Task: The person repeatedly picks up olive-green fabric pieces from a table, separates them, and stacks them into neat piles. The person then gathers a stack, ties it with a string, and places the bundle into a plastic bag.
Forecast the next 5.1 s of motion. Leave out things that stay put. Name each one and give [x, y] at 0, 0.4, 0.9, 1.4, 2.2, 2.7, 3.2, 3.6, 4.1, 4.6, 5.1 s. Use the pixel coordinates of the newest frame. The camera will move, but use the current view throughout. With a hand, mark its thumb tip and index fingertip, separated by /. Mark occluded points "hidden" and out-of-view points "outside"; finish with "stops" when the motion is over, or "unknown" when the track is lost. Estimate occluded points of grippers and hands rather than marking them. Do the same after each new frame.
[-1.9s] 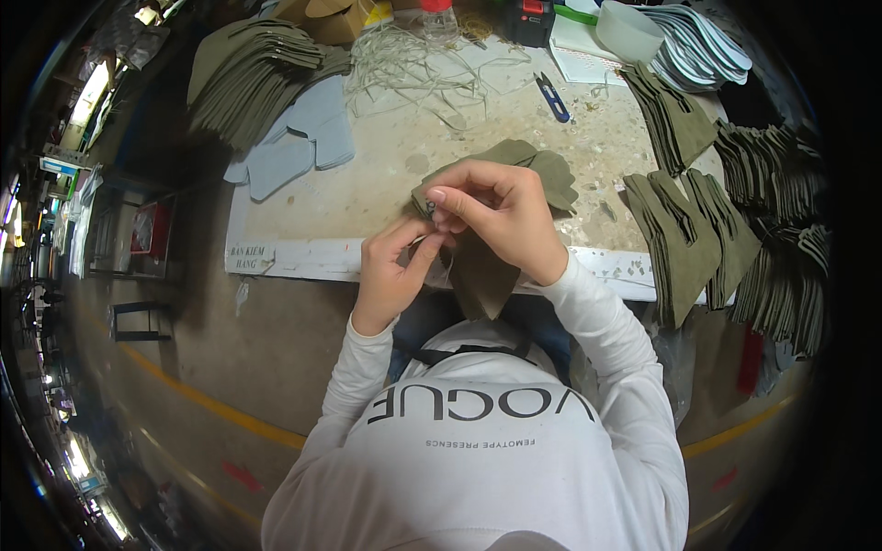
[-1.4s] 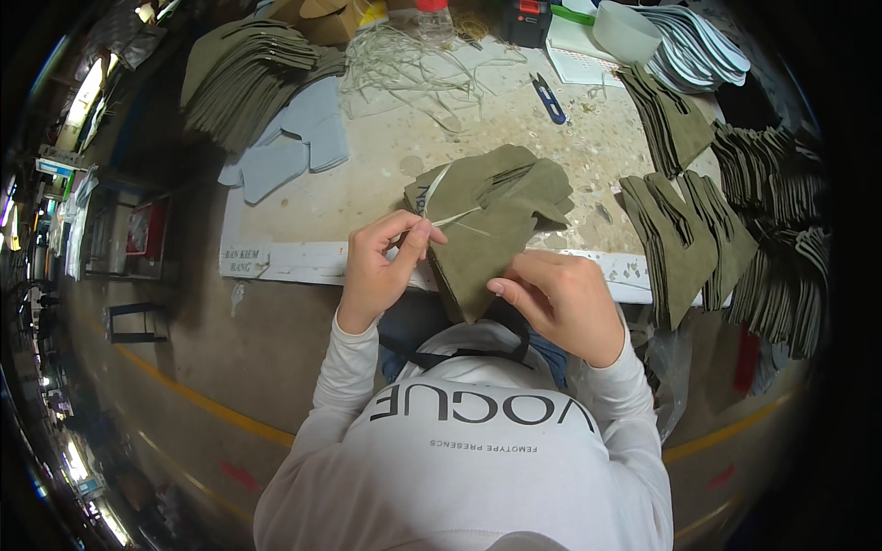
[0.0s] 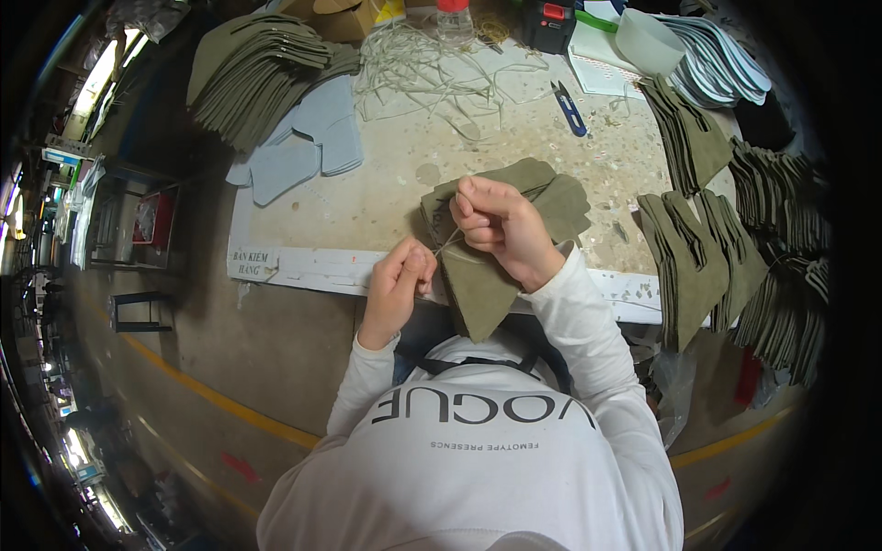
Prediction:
stack of olive glove-shaped fabric pieces: [499, 237] [501, 228] [501, 228] [501, 228] [501, 221] [544, 209] [816, 282] hidden hidden hidden hidden
white tying string: [444, 245] [421, 258] [422, 243] [427, 238] [456, 240] [489, 202] hidden hidden hidden hidden hidden
left hand: [418, 242]/[422, 269] [413, 246]/[420, 248] [406, 237]/[420, 241] [417, 239]/[425, 253] [427, 311]/[435, 324] [446, 268]/[449, 264] [522, 244]/[526, 243] [522, 245]/[524, 242] [520, 246]/[525, 242] [568, 289]/[617, 230] unknown
right hand: [460, 186]/[468, 212] [421, 262]/[433, 278] [444, 238]/[440, 225] [446, 243]/[442, 236] [479, 267]/[481, 255] [524, 280]/[529, 219] unknown

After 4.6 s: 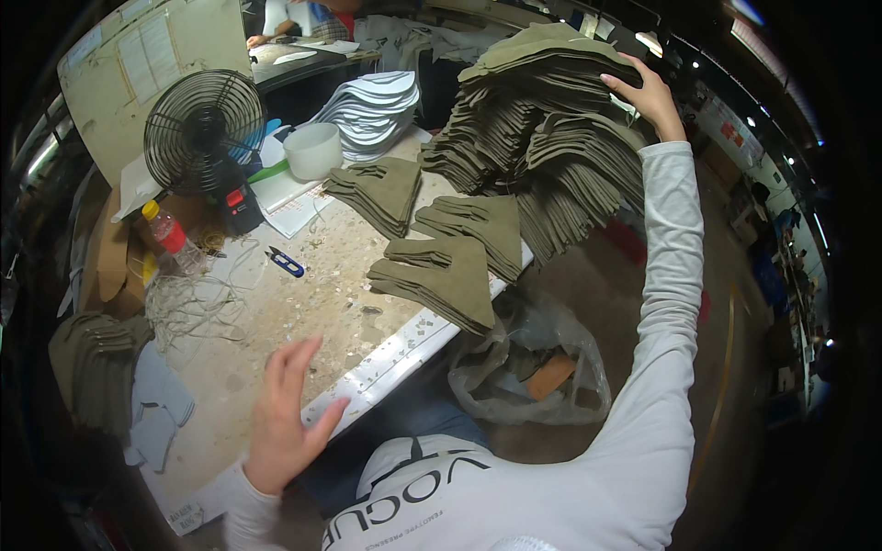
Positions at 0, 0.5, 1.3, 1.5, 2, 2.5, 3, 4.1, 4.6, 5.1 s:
stack of olive glove-shaped fabric pieces: [540, 58] [584, 67] [538, 43] [525, 38] [543, 52] hidden hidden hidden hidden hidden
tied bundle of olive fabric panels: hidden hidden hidden hidden hidden hidden hidden [538, 354] [389, 307] [288, 367]
clear plastic bag: [529, 364] [529, 364] [529, 364] [529, 364] [529, 364] [529, 364] [530, 358] [524, 347] [529, 345] [521, 355]
left hand: [342, 388]/[322, 332] [522, 98]/[564, 42] [485, 48]/[500, 21] [479, 45]/[485, 21] [485, 57]/[505, 27] [464, 82]/[470, 53] [469, 405]/[469, 378] [450, 344]/[442, 330] [457, 337]/[445, 322] [491, 380]/[482, 350]
right hand: [601, 77]/[617, 54] [632, 116]/[626, 108] [587, 94]/[580, 92] [567, 84]/[560, 81] [613, 92]/[606, 78] [672, 161]/[666, 145] [546, 356]/[546, 346] [566, 341]/[569, 332] [450, 279]/[426, 245] [395, 387]/[379, 371]

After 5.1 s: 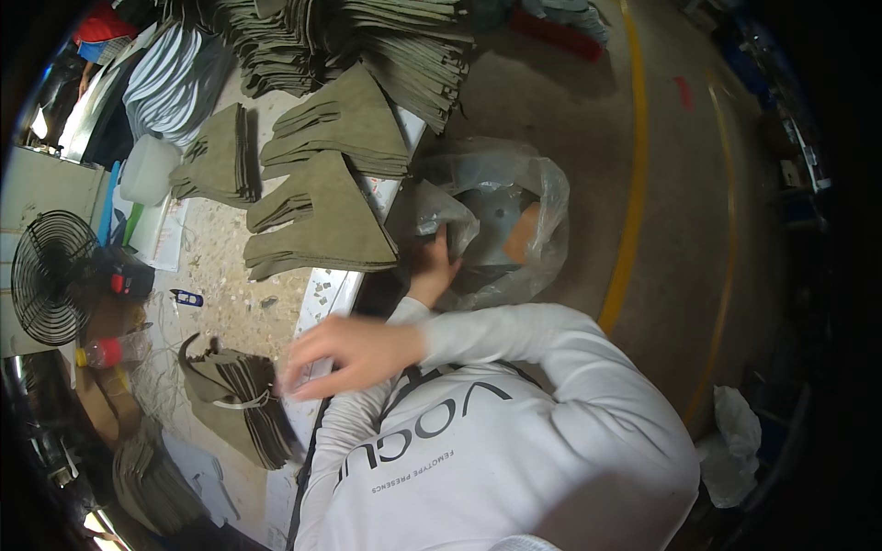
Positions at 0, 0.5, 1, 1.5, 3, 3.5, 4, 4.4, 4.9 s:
bunch of small olive and tan fabric pieces: [524, 231] [534, 219] [564, 219] [476, 185] [195, 349] stops
bunch of olive fabric strips: hidden hidden hidden hidden hidden [597, 229] [251, 369] [235, 376] [233, 364]
clear plastic bag: [485, 223] [486, 216] [492, 214] [457, 278] [478, 217] [485, 226] [495, 235] [483, 228] [471, 262]
left hand: [463, 265]/[439, 234] [457, 244]/[477, 223] [445, 235]/[454, 204] [457, 259]/[476, 256] [397, 265]/[421, 209] [445, 246]/[467, 245] [437, 276]/[451, 276] [419, 282]/[425, 260] [407, 306]/[407, 296]
right hand: [319, 388]/[301, 373] [518, 206]/[548, 191] [562, 215]/[561, 210] [500, 162]/[386, 127] [459, 192]/[481, 175] [624, 236]/[595, 221] [318, 342]/[261, 276] [287, 386]/[248, 325] [542, 245]/[579, 205]

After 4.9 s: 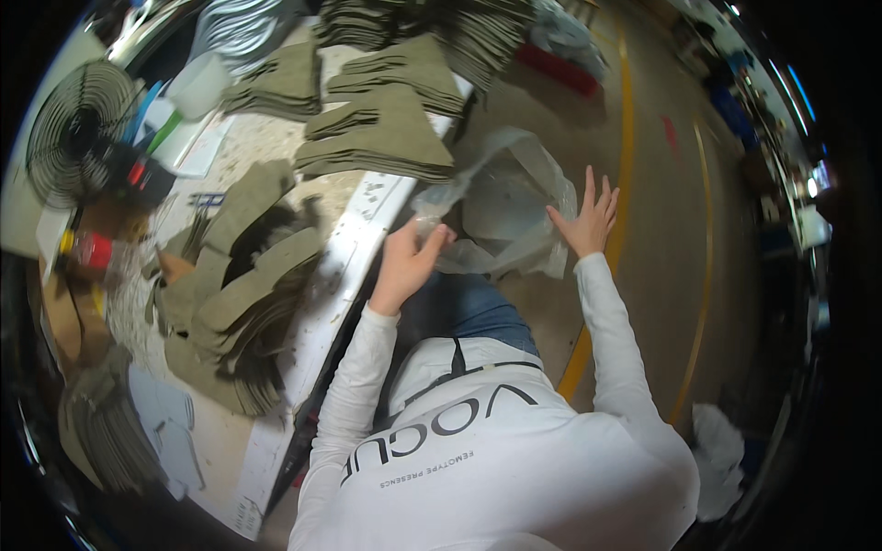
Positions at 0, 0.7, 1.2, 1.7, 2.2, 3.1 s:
clear plastic bag: [499, 204] [479, 192] [486, 203] [496, 182] [499, 180] [528, 191]
left hand: [444, 229]/[442, 224] [377, 287]/[374, 268] [385, 308]/[366, 293] [384, 292]/[366, 278] [381, 285]/[366, 271] [614, 160]/[568, 152]
right hand: [551, 211]/[584, 174] [485, 225]/[507, 188] [483, 233]/[495, 200] [630, 337]/[621, 339] [634, 344]/[625, 344] [533, 217]/[518, 213]

